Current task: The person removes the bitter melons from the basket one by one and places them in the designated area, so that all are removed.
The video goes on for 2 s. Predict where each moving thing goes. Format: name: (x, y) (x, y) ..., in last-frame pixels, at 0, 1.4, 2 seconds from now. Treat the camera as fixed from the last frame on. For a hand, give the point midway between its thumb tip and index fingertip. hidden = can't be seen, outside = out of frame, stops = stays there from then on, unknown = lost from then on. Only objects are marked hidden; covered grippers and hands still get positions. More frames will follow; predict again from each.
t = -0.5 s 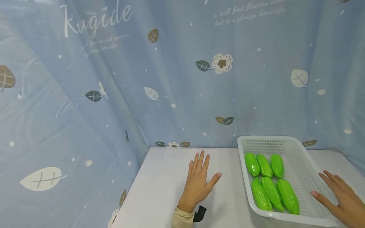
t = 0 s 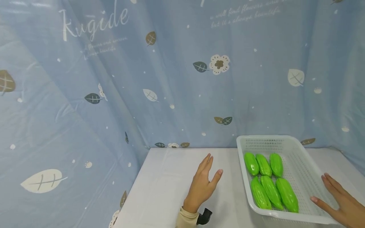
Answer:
left hand: (216, 164) (250, 149) (261, 150)

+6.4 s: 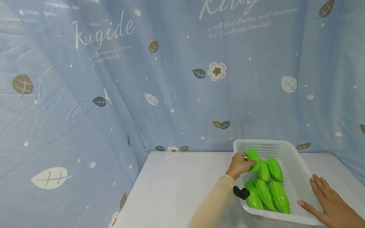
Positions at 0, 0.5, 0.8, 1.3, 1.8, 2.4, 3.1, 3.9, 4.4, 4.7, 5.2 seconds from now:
green bitter melon: (253, 160) (250, 159) (245, 158) (237, 156) (229, 156) (222, 157) (218, 161) (216, 167) (215, 171) stops
left hand: (257, 161) (250, 157) (244, 156) (237, 155) (228, 155) (221, 157) (216, 161) (214, 167) (213, 171) stops

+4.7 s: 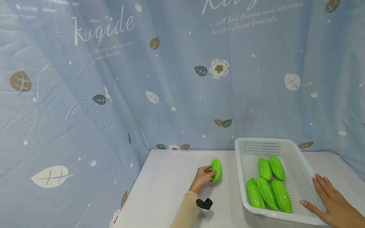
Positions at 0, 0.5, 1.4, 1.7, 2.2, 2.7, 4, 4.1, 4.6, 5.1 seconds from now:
left hand: (214, 170) (214, 171) (215, 172) (214, 172) (206, 167) (207, 159) (238, 146) (242, 146) (255, 148) (259, 152)

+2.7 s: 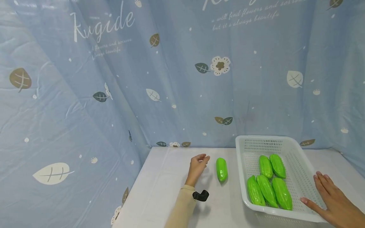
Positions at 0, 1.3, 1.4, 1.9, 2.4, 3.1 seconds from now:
left hand: (207, 157) (239, 144) (243, 144) (256, 146) (260, 150) (261, 158)

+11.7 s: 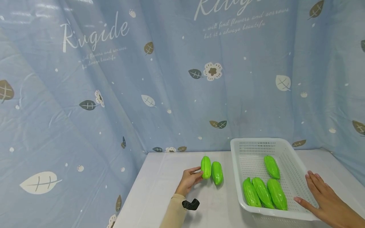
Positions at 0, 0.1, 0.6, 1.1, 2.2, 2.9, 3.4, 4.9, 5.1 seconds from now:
green bitter melon: (206, 167) (205, 168) (205, 171) (206, 171) (207, 172) (207, 172) (208, 175) stops
left hand: (202, 172) (201, 172) (201, 175) (202, 175) (203, 175) (204, 175) (198, 171) (220, 152) (229, 150)

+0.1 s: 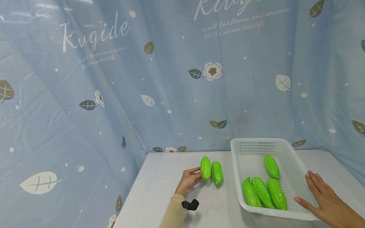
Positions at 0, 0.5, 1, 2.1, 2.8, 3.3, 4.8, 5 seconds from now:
left hand: (201, 172) (201, 175) (202, 175) (203, 175) (204, 175) (198, 171) (220, 152) (229, 149)

